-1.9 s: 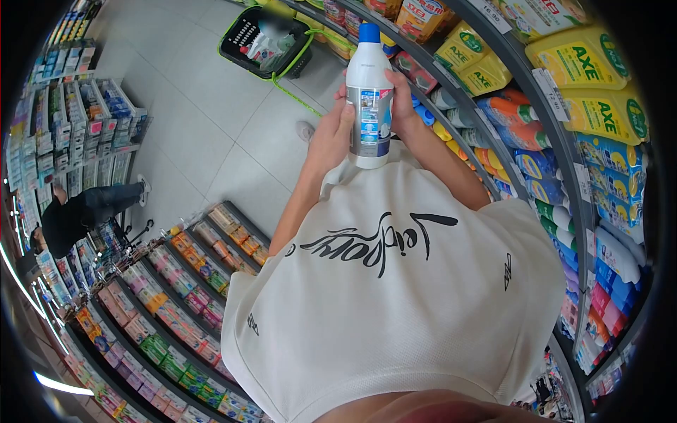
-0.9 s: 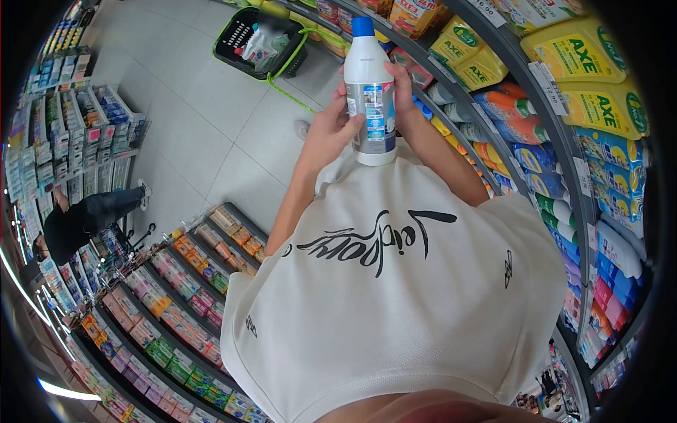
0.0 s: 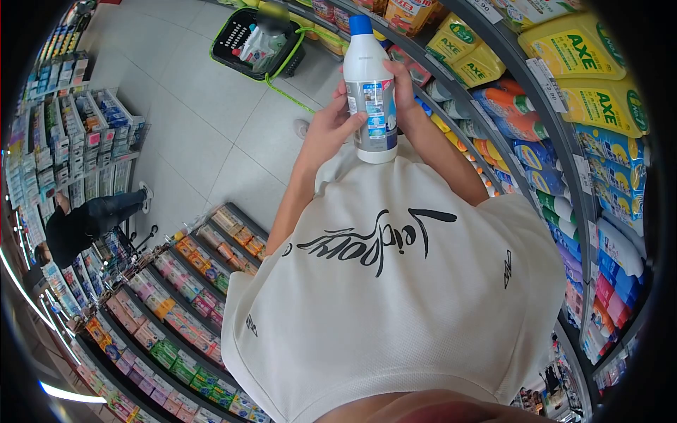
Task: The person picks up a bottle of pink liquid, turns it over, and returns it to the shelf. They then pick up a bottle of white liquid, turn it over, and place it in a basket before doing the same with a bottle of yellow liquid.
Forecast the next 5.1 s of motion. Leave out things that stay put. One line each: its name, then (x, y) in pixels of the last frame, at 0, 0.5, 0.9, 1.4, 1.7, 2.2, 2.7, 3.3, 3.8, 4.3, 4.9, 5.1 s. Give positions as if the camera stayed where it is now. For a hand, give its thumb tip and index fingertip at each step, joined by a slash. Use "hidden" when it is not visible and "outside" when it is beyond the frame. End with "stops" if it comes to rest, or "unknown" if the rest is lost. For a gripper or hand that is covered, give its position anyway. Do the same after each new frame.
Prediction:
white bottle with blue cap: (370, 94) (348, 94) (346, 109) (347, 109) (348, 110) (348, 109) (346, 108) (340, 111) (356, 129) (354, 128) stops
left hand: (362, 116)/(364, 101) (356, 112)/(351, 95) (315, 103)/(366, 102) (328, 108)/(368, 106) (330, 109)/(365, 107) (334, 107)/(359, 104) (329, 107)/(350, 109) (313, 107)/(339, 105) (335, 113)/(376, 122) (333, 116)/(376, 128) (331, 117)/(373, 129) unknown
right hand: (388, 60)/(340, 70) (339, 69)/(332, 67) (348, 51)/(310, 62) (344, 63)/(317, 68) (339, 65)/(317, 70) (334, 73)/(318, 71) (327, 74)/(322, 70) (320, 69)/(321, 70) (352, 69)/(343, 86) (335, 70)/(336, 86) (329, 72)/(333, 88) (329, 75)/(329, 89)

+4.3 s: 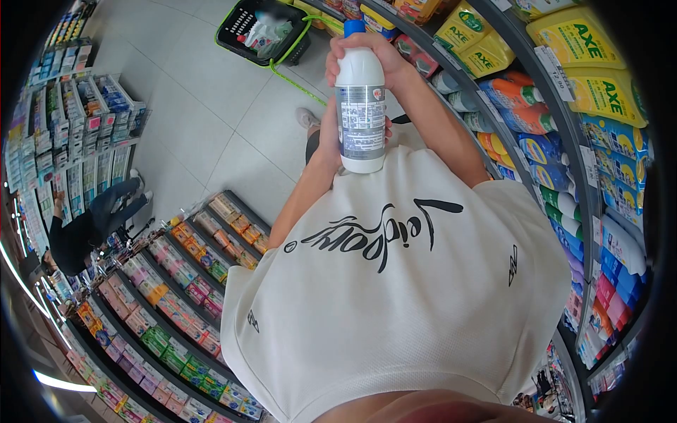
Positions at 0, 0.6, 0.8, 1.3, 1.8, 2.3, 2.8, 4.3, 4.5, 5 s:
right hand: (344, 42)/(345, 58) (338, 44)/(342, 60) (338, 47)/(337, 61) (337, 48)/(336, 61) (339, 43)/(338, 56) (335, 44)/(334, 57) (360, 42)/(324, 49) (344, 49)/(325, 55) (345, 48)/(326, 54) (349, 43)/(332, 52)

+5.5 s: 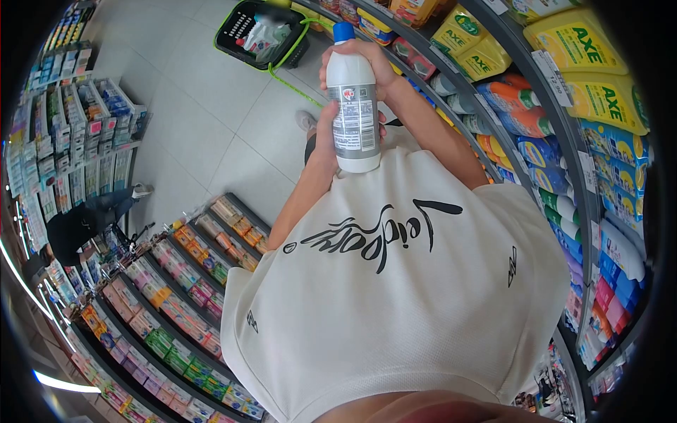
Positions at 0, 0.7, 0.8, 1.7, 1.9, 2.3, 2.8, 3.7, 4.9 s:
white bottle with blue cap: (353, 104) (321, 105) (313, 105) (203, 114) (176, 119) (159, 115) (140, 65) (157, 22) (238, 24)
left hand: (328, 98)/(374, 101) (295, 103)/(344, 101) (287, 103)/(337, 101) (184, 105)/(206, 102) (162, 112)/(179, 107) (159, 120)/(167, 117) (149, 76)/(147, 71) (155, 29)/(166, 15) (234, 31)/(237, 28)
right hand: (338, 49)/(327, 62) (300, 56)/(292, 71) (291, 57)/(284, 72) (196, 72)/(198, 84) (169, 81)/(171, 92) (149, 95)/(154, 100) (132, 59)/(134, 61) (147, 21)/(147, 19) (232, 26)/(241, 19)

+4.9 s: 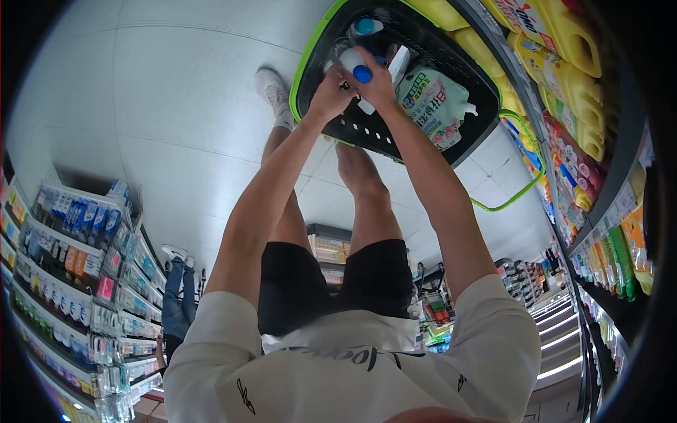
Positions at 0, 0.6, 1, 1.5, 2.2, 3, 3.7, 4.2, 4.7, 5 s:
white bottle with blue cap: (355, 66) (374, 62) (371, 67) stops
left hand: (357, 91)/(342, 65) (349, 100)/(339, 85) (311, 134)/(307, 128) (229, 207)/(227, 191) (266, 209)/(264, 199) (274, 188)/(268, 174) (281, 209)/(270, 194) (284, 212)/(277, 196) (287, 225)/(280, 206) (284, 217)/(277, 199)
right hand: (343, 73)/(358, 49) (353, 67)/(357, 63) (366, 151)/(369, 149) (468, 189)/(462, 177) (440, 199)/(438, 197) (591, 316)/(594, 299) unknown

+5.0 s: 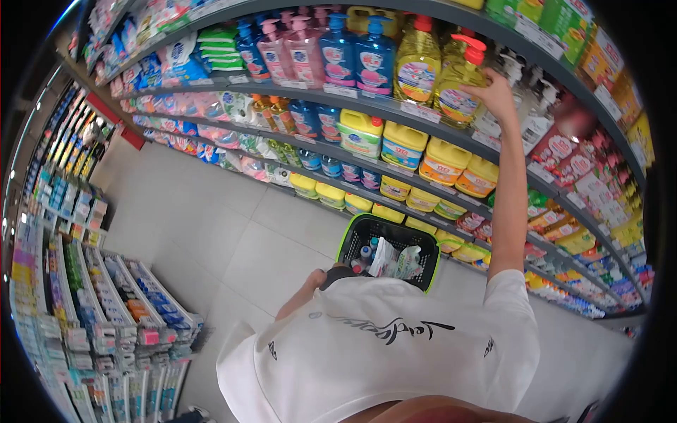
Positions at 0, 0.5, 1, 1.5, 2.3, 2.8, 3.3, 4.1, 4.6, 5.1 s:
yellow liquid bottle with red pump: (461, 89) (461, 87) (461, 85) (460, 85) (446, 87) (461, 99) (345, 198) (232, 238) (219, 237) (222, 179)
left hand: (327, 274)/(325, 276) (325, 274)/(323, 276) (322, 277)/(321, 279) (317, 282)/(316, 284) (317, 283)/(317, 286) (317, 282)/(316, 284) (316, 217)/(341, 218) (208, 246)/(232, 252) (196, 242)/(214, 242) (202, 174)/(216, 172)
right hand: (464, 87)/(476, 76) (462, 84)/(483, 70) (462, 75)/(482, 71) (463, 77)/(479, 72) (439, 99)/(449, 78) (462, 101)/(468, 82) (359, 178)/(338, 168) (220, 219)/(206, 225) (208, 204)/(194, 222) (220, 149)/(208, 161)

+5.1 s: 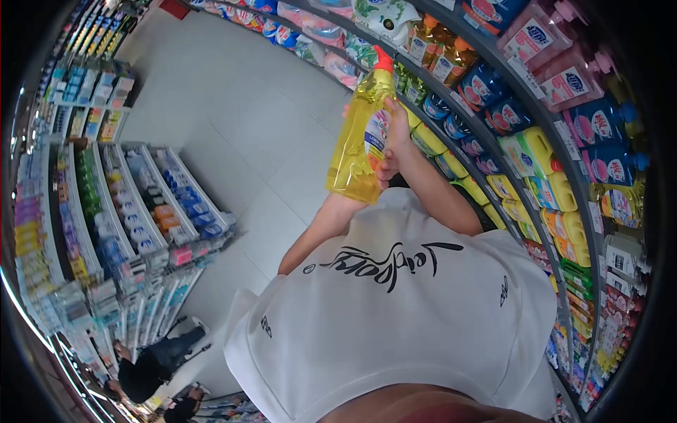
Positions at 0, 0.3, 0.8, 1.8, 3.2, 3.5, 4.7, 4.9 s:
yellow liquid bottle with red pump: (364, 133) (366, 87) (358, 64) (279, 27) (282, 27) (285, 26) (294, 29) (294, 29)
left hand: (359, 142)/(389, 154) (360, 90)/(392, 99) (355, 64)/(377, 75) (278, 36)/(287, 34) (262, 34)/(273, 30) (255, 23)/(272, 25) (259, 46)/(289, 40) (258, 46)/(290, 41)
right hand: (386, 97)/(352, 102) (387, 58)/(361, 61) (387, 41)/(364, 42) (332, 19)/(309, 11) (320, 3)/(295, 3) (324, 3)/(305, 7) (311, 8)/(310, 15) (309, 9)/(312, 16)

